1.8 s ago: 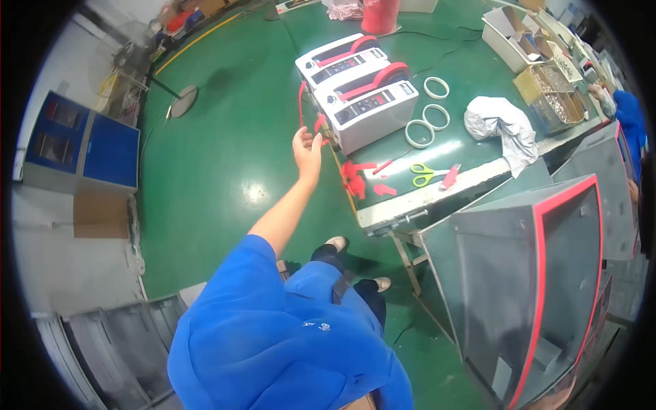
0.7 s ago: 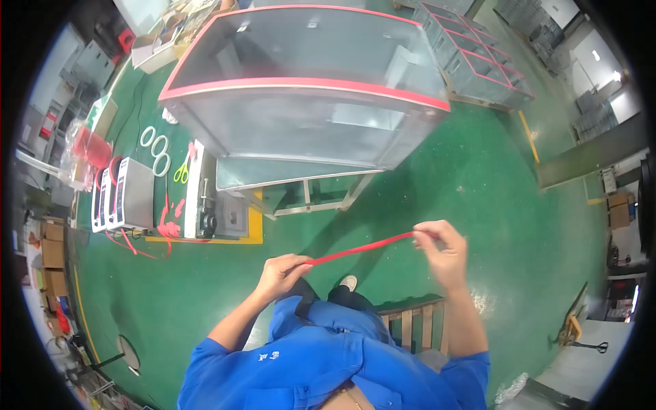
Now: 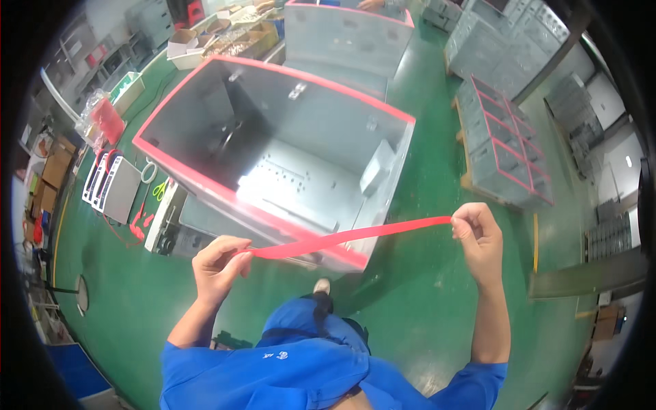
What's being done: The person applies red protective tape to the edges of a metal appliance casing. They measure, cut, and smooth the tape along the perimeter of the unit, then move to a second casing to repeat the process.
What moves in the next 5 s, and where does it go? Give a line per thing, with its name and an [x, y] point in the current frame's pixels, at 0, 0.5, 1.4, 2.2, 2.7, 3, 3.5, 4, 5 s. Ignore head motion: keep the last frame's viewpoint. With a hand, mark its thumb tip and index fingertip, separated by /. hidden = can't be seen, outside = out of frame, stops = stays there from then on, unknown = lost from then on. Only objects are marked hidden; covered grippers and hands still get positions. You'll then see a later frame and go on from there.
shorter red tape strip: [351, 236] [340, 184] [357, 203] [357, 203] [360, 201] [361, 200] [351, 211] [369, 193] [374, 190]
left hand: [248, 257]/[246, 248] [274, 238]/[269, 236] [334, 273]/[331, 281] [335, 276]/[331, 282] [337, 276]/[334, 282] [338, 275]/[334, 281] [338, 276]/[335, 283] [342, 272]/[337, 279] [349, 256]/[348, 263]
right hand: [455, 221]/[455, 220] [420, 121]/[420, 121] [404, 119]/[402, 120] [405, 119]/[402, 121] [406, 120]/[403, 120] [406, 120]/[403, 120] [405, 115]/[399, 115] [407, 118]/[400, 119] [401, 114]/[399, 111]

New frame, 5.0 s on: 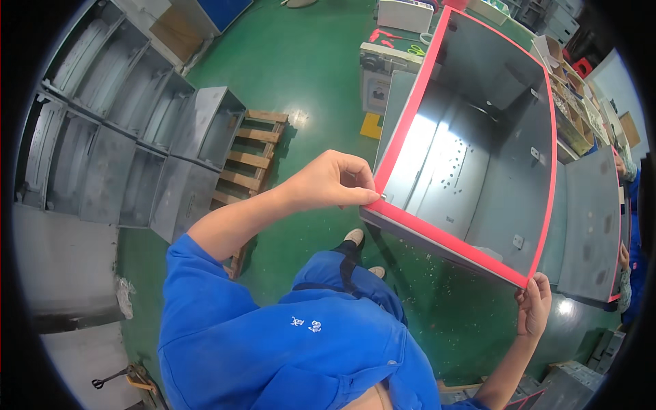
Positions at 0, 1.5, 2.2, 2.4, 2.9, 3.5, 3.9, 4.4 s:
shorter red tape strip: [449, 242] [451, 246] [466, 251] [462, 253] [452, 255] [455, 249] stops
left hand: [375, 198]/[367, 199] [360, 179]/[367, 165] [361, 199]/[372, 215] [353, 205]/[373, 215] [448, 225]/[474, 239] [472, 257]/[472, 275] [472, 258]/[474, 268] [430, 196]/[466, 209]
right hand: [532, 278]/[534, 276] [536, 281]/[534, 275] [533, 290]/[528, 284] [533, 290]/[527, 286] [522, 305]/[519, 294] [487, 309]/[499, 300] [472, 286]/[493, 268] [401, 242]/[422, 228]

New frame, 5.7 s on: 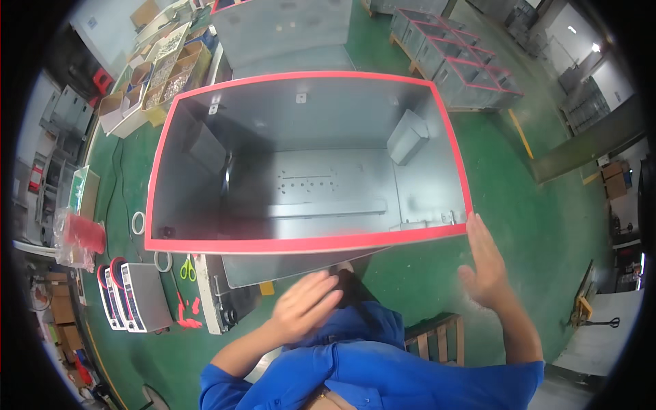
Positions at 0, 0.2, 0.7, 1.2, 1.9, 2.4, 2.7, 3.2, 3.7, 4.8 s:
gray metal casing with fully red-taped rim: [308, 166] [307, 168] [315, 176] [292, 165] [234, 99] [139, 218] stops
gray metal casing with patchy sides: hidden hidden hidden hidden hidden outside outside outside outside [340, 409]
shorter red tape strip: [456, 149] [455, 150] [459, 151] [443, 140] [379, 54] hidden hidden hidden hidden hidden
left hand: [332, 308]/[338, 290] [245, 290]/[230, 266] [144, 243]/[128, 223] [145, 240]/[135, 217] [152, 191]/[159, 181] [218, 156]/[198, 148] [292, 364]/[285, 365] [347, 387]/[343, 387] [371, 396]/[371, 393] [291, 384]/[289, 382]
right hand: [464, 265]/[474, 222] [448, 167]/[455, 132] [422, 74]/[410, 82] [480, 214]/[468, 203] [477, 151]/[464, 143] [383, 72]/[389, 70] [333, 167]/[328, 159] [264, 358]/[261, 359] outside [298, 406]/[298, 395]

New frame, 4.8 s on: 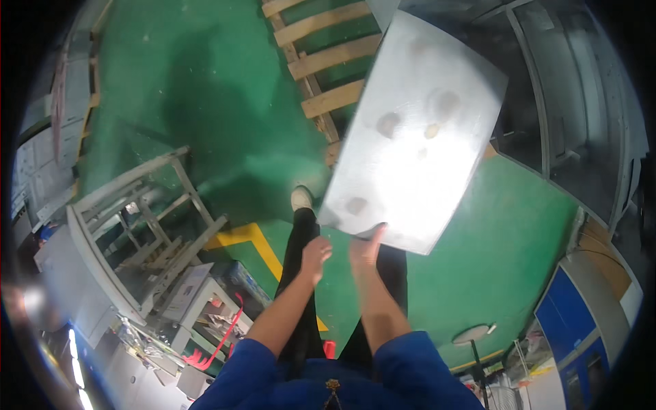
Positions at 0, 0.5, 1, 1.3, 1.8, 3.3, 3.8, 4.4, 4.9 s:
gray metal casing with patchy sides: [415, 133] [364, 150] [380, 166] [293, 229] [94, 316] [78, 283] stops
white cloth: [141, 343] [141, 343] [141, 343] [141, 343] [141, 343] [141, 343] [136, 338] [130, 382] [98, 337]
left hand: [320, 240]/[325, 238] [302, 232]/[310, 227] [306, 236]/[316, 230] [208, 272]/[222, 261] [125, 380]/[126, 371] [132, 341]/[136, 340] [148, 337]/[144, 340] [129, 389]/[133, 393] [108, 370]/[105, 372]
right hand: [387, 227]/[372, 215] [417, 138]/[415, 129] [498, 81]/[494, 86] [516, 142]/[498, 141] [55, 178]/[81, 136] [45, 152]/[53, 142] unknown

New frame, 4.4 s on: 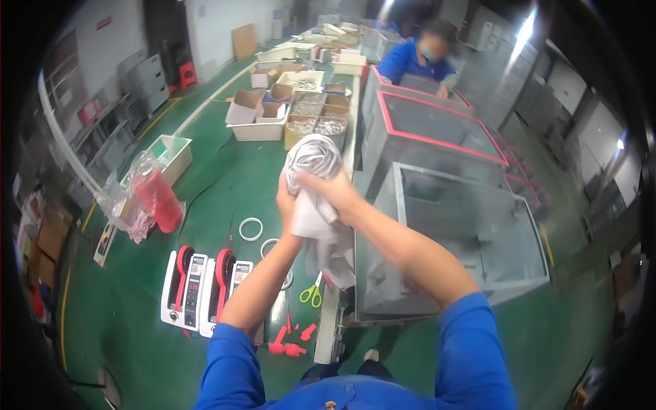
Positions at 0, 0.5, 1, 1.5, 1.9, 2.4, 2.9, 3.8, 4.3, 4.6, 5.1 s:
longer red tape strip: hidden hidden hidden hidden hidden [188, 334] [193, 331] [416, 374] [505, 308] [511, 277] [510, 275]
white cloth: [318, 195] [393, 168] [521, 207] [536, 285] [406, 268] [327, 85] [297, 194] stops
left hand: [312, 181]/[298, 160] [387, 240]/[389, 218] [418, 259]/[431, 232] [428, 246]/[431, 220] [375, 274]/[377, 249] [281, 360]/[279, 352] [194, 335]/[194, 333] [378, 390]/[376, 382] [392, 324]/[389, 318] [385, 269]/[379, 270] [377, 259]/[372, 260]
right hand: [306, 177]/[313, 149] [401, 171]/[410, 150] [527, 208]/[531, 198] [541, 293]/[549, 278] [411, 282]/[417, 243] [323, 105]/[313, 69] [292, 295]/[280, 279] [448, 354]/[448, 350] [551, 289]/[551, 287] [556, 272]/[556, 273] [549, 273]/[549, 274]

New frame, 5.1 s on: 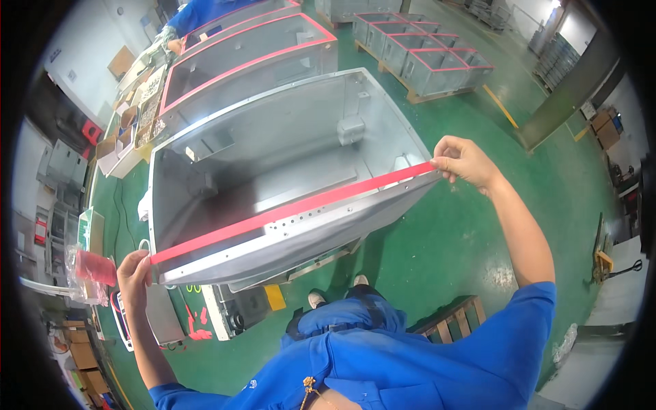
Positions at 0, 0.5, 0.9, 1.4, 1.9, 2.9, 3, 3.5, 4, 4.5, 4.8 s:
longer red tape strip: [292, 209] [312, 213] [318, 215] [320, 215] [319, 216] [295, 225] [294, 227] [282, 232] [268, 235] [250, 244] [247, 244]
left hand: [145, 258]/[147, 258] [143, 267]/[146, 270] [143, 272]/[147, 275] [145, 272]/[148, 276] [145, 273]/[148, 276] [150, 272]/[152, 276] [150, 272]/[152, 276] [156, 272]/[155, 275] [158, 273]/[158, 275] stops
right hand: [433, 160]/[437, 160] [437, 164]/[440, 167] [432, 168]/[433, 169] [433, 168]/[434, 169] [435, 169]/[436, 169] [435, 163]/[436, 161] [435, 163]/[436, 162] [439, 163]/[440, 160] [379, 213]/[372, 188] [371, 219]/[353, 198] [369, 218]/[352, 196]

